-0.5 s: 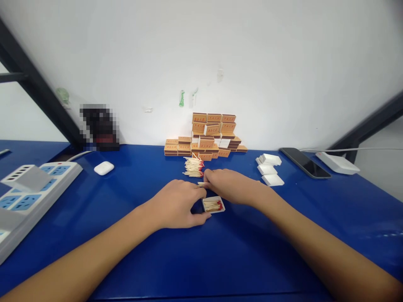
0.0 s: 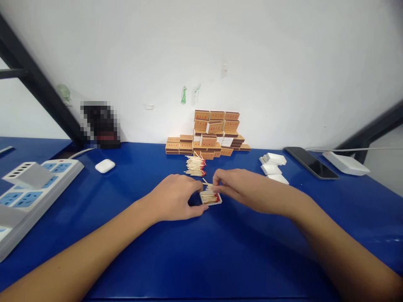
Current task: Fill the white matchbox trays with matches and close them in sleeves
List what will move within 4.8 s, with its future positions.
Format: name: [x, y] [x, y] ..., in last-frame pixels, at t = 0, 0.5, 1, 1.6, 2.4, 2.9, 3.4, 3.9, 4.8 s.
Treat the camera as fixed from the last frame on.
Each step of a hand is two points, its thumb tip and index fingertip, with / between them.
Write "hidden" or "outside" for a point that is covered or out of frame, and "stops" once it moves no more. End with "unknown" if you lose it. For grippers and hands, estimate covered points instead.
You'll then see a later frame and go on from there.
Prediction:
red-tipped match: [205, 181] [205, 181] [205, 181] [208, 184] [210, 197] hidden hidden hidden hidden
right hand: [216, 187]/[220, 193] [210, 197]/[213, 200] [209, 187]/[212, 190] [213, 182]/[216, 186] [218, 192]/[218, 195] [218, 194]/[216, 198] [217, 191]/[218, 194] [214, 195]/[213, 199] [197, 170]/[198, 165]

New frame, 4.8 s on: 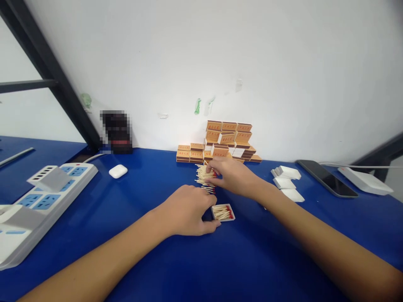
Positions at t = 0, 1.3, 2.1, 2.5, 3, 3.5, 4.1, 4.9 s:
white matchbox tray: [223, 213] [221, 208] [221, 209] [220, 208] [225, 216] [223, 211] [219, 207] [216, 204]
small bunch of red-tipped matches: [206, 176] [218, 206] [221, 207] [219, 206] hidden hidden hidden hidden
red-tipped match: hidden hidden hidden hidden [211, 192] [212, 190] [216, 193] [214, 202]
left hand: [218, 223]/[208, 214] [217, 216]/[205, 209] [217, 217]/[209, 209] [216, 216]/[208, 209] [221, 226]/[211, 217] [218, 221]/[208, 214] [214, 216]/[205, 208] [214, 211]/[202, 208]
right hand: [208, 179]/[209, 174] [222, 204]/[223, 208] [228, 202]/[226, 207] [225, 198]/[226, 204] [218, 189]/[222, 195] [218, 191]/[222, 196] [223, 190]/[226, 195] [217, 202]/[220, 206]

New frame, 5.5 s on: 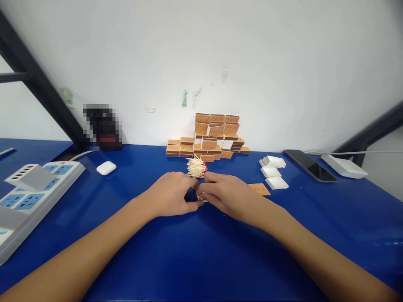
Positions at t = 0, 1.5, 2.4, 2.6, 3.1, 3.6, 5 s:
left hand: [200, 202]/[193, 196] [202, 202]/[196, 194] [201, 202]/[194, 195] [203, 207]/[193, 200] [202, 211]/[195, 202] [201, 207]/[195, 198] [201, 206]/[192, 199]
right hand: [203, 194]/[204, 200] [215, 190]/[213, 193] [211, 189]/[211, 194] [208, 181]/[209, 185] [207, 183]/[212, 188] [209, 187]/[212, 191] [203, 170]/[205, 171]

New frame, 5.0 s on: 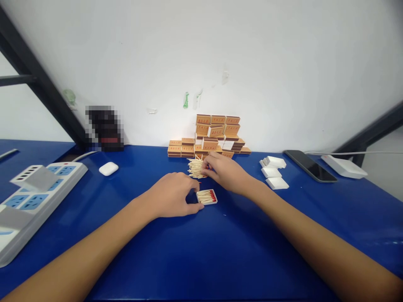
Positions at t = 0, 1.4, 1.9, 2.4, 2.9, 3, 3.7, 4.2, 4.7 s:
small bunch of red-tipped matches: [198, 170] [207, 191] [206, 190] [206, 191] [206, 192] [205, 192] hidden hidden hidden
right hand: [204, 170]/[206, 171] [209, 189]/[211, 191] [211, 187]/[212, 193] [213, 189]/[214, 193] [212, 188]/[215, 192] [211, 188]/[213, 192] [208, 193]/[210, 197] [206, 193]/[208, 196] [209, 189]/[210, 192]

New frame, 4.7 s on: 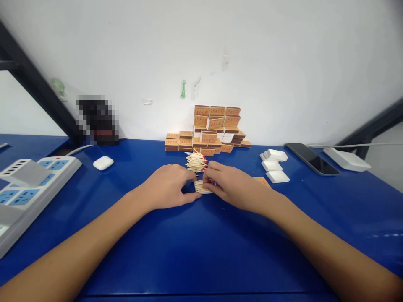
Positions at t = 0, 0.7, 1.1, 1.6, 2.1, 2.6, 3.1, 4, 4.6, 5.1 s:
white matchbox tray: [204, 188] [204, 187] [204, 187] [204, 187] [204, 187] [205, 187] [208, 182] [210, 168] stops
orange matchbox sleeve: [261, 182] [261, 182] [261, 182] [261, 182] [261, 182] [255, 183] [230, 180] [236, 168] [236, 167] [234, 164]
red-tipped match: hidden [216, 187] [216, 187] [204, 184] hidden hidden hidden hidden hidden hidden
left hand: [199, 194]/[188, 190] [200, 194]/[193, 187] [200, 194]/[194, 187] [199, 194]/[193, 187] [200, 194]/[193, 187] [201, 194]/[193, 187] [203, 190]/[201, 180] [207, 174]/[202, 161] [208, 169]/[203, 159] [209, 170]/[202, 161]
right hand: [207, 183]/[208, 186] [222, 178]/[219, 181] [222, 181]/[223, 186] [209, 180]/[210, 185] [227, 168]/[228, 169] [253, 190]/[251, 179] [228, 188]/[224, 179] [225, 156]/[219, 164] [225, 152]/[219, 163] [228, 150]/[223, 160]

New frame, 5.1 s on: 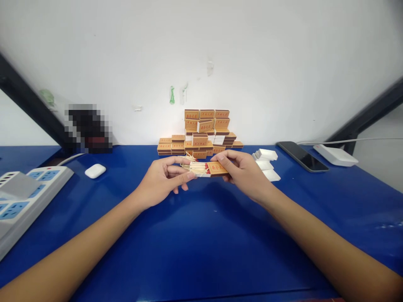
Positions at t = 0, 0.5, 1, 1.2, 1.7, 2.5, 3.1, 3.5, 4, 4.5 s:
white matchbox tray: [200, 169] [200, 168] [205, 179] [206, 180] [201, 171] [198, 168] [197, 168] [196, 166] [189, 177] [190, 176]
orange matchbox sleeve: [218, 169] [224, 188] [224, 188] [224, 188] [224, 188] [219, 167] [217, 167] [216, 165] [208, 174] [206, 171]
left hand: [198, 174]/[193, 165] [196, 172]/[191, 163] [204, 182]/[198, 172] [204, 184]/[198, 173] [198, 176]/[192, 168] [197, 172]/[191, 165] [195, 169]/[190, 163] [195, 169]/[190, 162] [196, 168]/[193, 176] [198, 168]/[194, 176]
right hand: [215, 154]/[213, 163] [219, 169]/[219, 172] [211, 180]/[212, 183] [211, 178]/[213, 183] [223, 192]/[219, 175] [214, 178]/[213, 163] [210, 176]/[206, 163] [208, 174]/[205, 160] [203, 185]/[200, 167] [203, 181]/[198, 166]

